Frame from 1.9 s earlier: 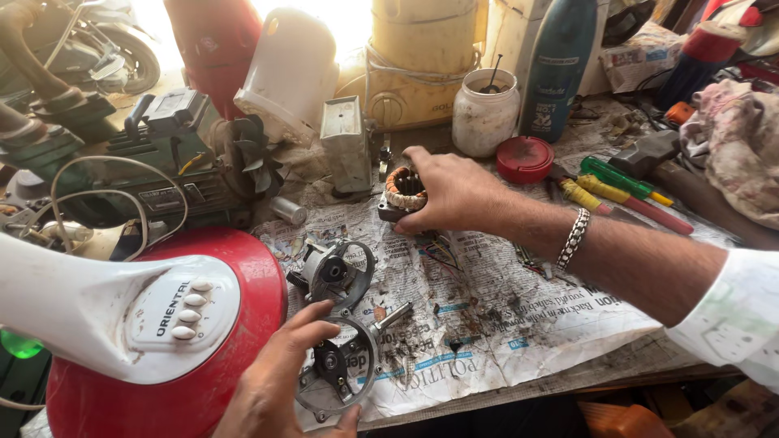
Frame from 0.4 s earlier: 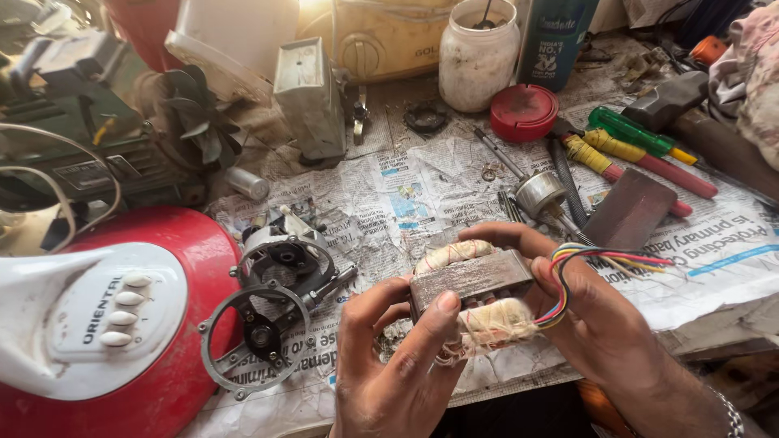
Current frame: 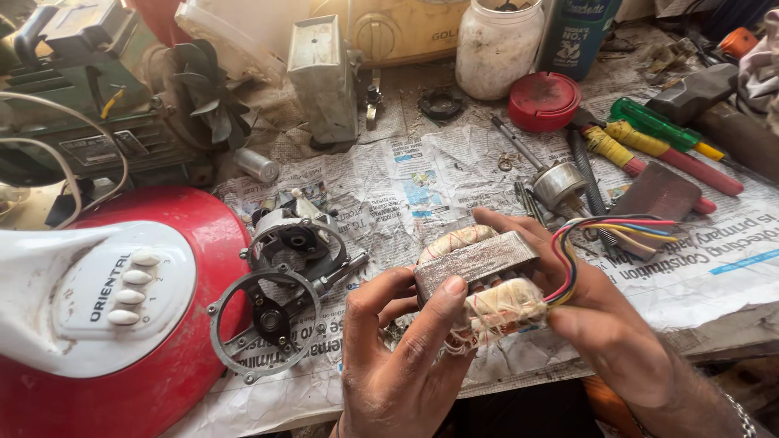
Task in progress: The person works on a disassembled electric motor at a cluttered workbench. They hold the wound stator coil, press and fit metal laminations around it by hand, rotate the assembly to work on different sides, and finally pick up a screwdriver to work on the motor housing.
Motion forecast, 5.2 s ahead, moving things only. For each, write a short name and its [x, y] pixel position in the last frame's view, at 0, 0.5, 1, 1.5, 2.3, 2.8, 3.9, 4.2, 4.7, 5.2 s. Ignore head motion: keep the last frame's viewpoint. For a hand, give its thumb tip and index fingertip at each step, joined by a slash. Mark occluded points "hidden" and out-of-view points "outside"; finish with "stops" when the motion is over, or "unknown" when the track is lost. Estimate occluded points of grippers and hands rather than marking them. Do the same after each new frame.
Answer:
wound motor stator with colored wires: [478, 280] [506, 295] [492, 276] [498, 310] [462, 310] [511, 325] [474, 309] [476, 330] [494, 316] [511, 314]
left hand: [477, 328]/[459, 286] [493, 345]/[508, 314] [483, 333]/[473, 275] [534, 357]/[454, 240] [518, 374]/[403, 245] [526, 369]/[476, 295] [519, 336]/[427, 308] [512, 345]/[446, 338] [502, 342]/[465, 327] [506, 358]/[477, 346]
right hand: [549, 320]/[483, 223] [497, 320]/[485, 231] [514, 322]/[496, 212] [554, 327]/[488, 227] [561, 319]/[567, 275] [567, 298]/[570, 255] [582, 286]/[603, 279] [571, 381]/[534, 320] [555, 352]/[532, 337] [542, 411]/[523, 380]

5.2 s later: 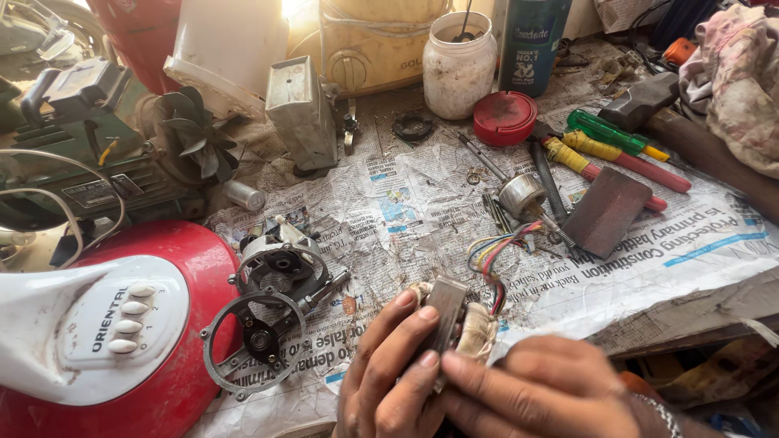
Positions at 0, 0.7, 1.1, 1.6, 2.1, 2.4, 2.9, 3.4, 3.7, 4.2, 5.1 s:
wound motor stator with colored wires: [453, 326] [437, 329] [440, 349] [432, 345] [425, 344] [412, 336] [400, 323] [397, 320] [387, 322] [404, 332] [432, 340]
left hand: [455, 362]/[420, 354] [465, 357]/[405, 341] [484, 388]/[406, 329] [474, 387]/[393, 327] [475, 378]/[391, 345] [465, 382]/[365, 344] [444, 373]/[337, 322] [426, 352]/[349, 287] [416, 371]/[334, 264] [423, 389]/[361, 262] [472, 388]/[393, 288]
right hand: [481, 403]/[460, 379] [502, 343]/[469, 304] [465, 414]/[435, 317] [473, 405]/[477, 328] [493, 369]/[472, 324] [445, 377]/[440, 333] [442, 405]/[417, 372] [426, 423]/[396, 365] [485, 344]/[480, 322] [448, 392]/[425, 334] [496, 331]/[487, 337]

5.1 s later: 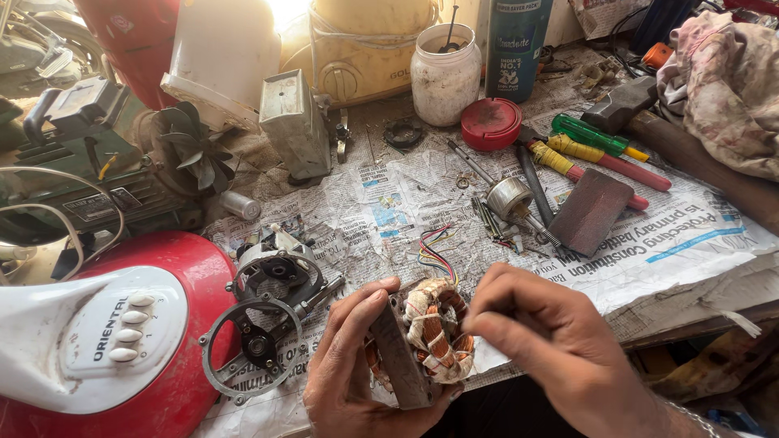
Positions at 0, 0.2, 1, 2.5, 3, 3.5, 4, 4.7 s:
wound motor stator with colored wires: [421, 338] [416, 336] [411, 333] [404, 328] [404, 330] [403, 329] [434, 340] [447, 345]
left hand: [461, 383]/[383, 289] [462, 377]/[385, 290] [448, 376]/[376, 287] [439, 369]/[358, 279] [446, 363]/[362, 286] [445, 360]/[360, 288] [463, 375]/[415, 316] [471, 392]/[439, 329]
right hand: [483, 327]/[474, 334] [463, 358]/[453, 355] [475, 318]/[472, 329] [496, 343]/[497, 338] [454, 362]/[471, 321] [467, 347]/[488, 330] [471, 331]/[469, 333] [480, 313]/[471, 307]

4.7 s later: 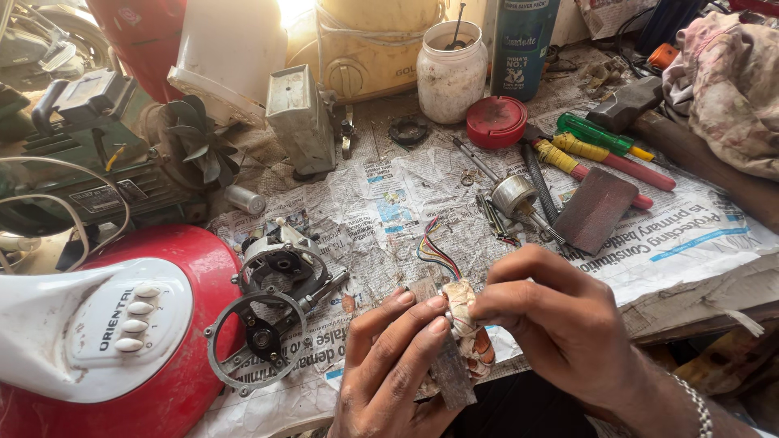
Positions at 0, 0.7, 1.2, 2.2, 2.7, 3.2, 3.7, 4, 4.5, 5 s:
wound motor stator with colored wires: [453, 338] [433, 335] [378, 340] [405, 332] [391, 322] [396, 321] [393, 321] [405, 325] stops
left hand: [476, 386]/[445, 322] [463, 368]/[406, 301] [340, 380]/[356, 264] [437, 400]/[375, 257] [433, 373]/[354, 255] [435, 366]/[359, 265] [431, 357]/[349, 266] [431, 347]/[362, 283] stops
right hand: [487, 306]/[477, 300] [484, 272]/[480, 243] [463, 406]/[482, 355] [463, 361]/[446, 340] [491, 326]/[474, 336] [473, 335]/[461, 319] [485, 339]/[471, 306] [457, 335]/[445, 323] [474, 326]/[463, 311] [469, 320]/[455, 309]

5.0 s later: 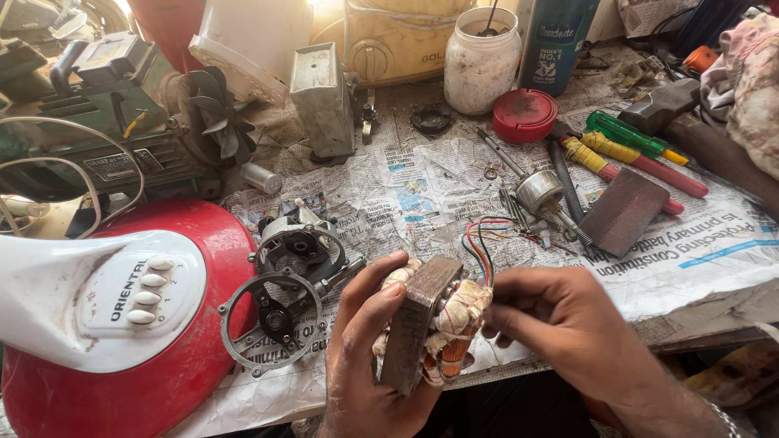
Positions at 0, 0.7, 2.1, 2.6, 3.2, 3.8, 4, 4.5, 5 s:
wound motor stator with colored wires: [433, 324] [402, 314] [447, 319] [456, 322] [435, 312] [425, 311] [411, 314] [431, 347] [442, 351]
left hand: [458, 345]/[399, 279] [444, 374]/[352, 244] [476, 403]/[427, 257] [494, 404]/[432, 259] [467, 386]/[411, 253] [446, 373]/[407, 256] [393, 366]/[414, 267] [424, 414]/[439, 278] [454, 416]/[434, 275]
right hand: [490, 319]/[476, 307] [483, 348]/[462, 317] [494, 387]/[472, 347] [509, 360]/[506, 356] [495, 359]/[494, 336] [583, 281]/[584, 283] [574, 237]/[602, 229] [522, 378]/[498, 325] [513, 350]/[517, 341]

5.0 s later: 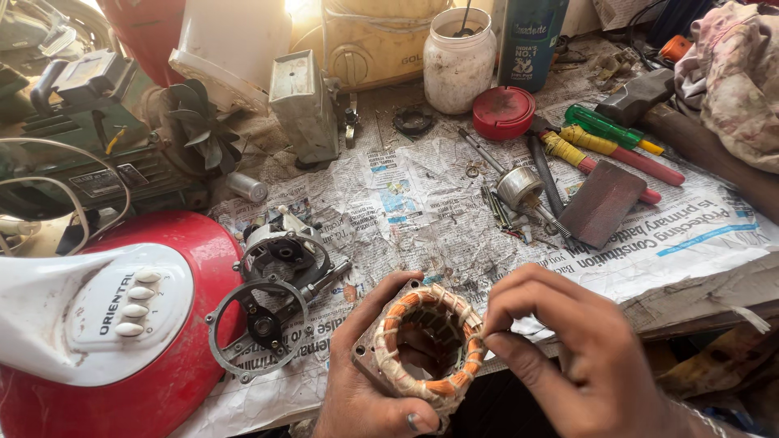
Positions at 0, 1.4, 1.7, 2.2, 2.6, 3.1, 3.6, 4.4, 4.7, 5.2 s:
wound motor stator with colored wires: [421, 347] [406, 354] [414, 361] [436, 337] [436, 327] [427, 317] [468, 287] [467, 298] [465, 300] [450, 280]
left hand: [426, 409]/[415, 274] [349, 365]/[382, 301] [365, 315]/[401, 297] [396, 350]/[359, 267] [415, 351]/[425, 246] [417, 324]/[412, 246] [480, 392]/[436, 224] [496, 339]/[419, 225] [494, 325]/[434, 239] [458, 292]/[400, 236]
right hand: [490, 343]/[494, 334] [486, 313]/[469, 272] [466, 415]/[435, 303] [489, 395]/[458, 277] [481, 379]/[450, 271] [467, 364]/[438, 269] [528, 294]/[478, 239] [527, 251]/[471, 251] [518, 250]/[458, 261] [478, 308]/[502, 268]

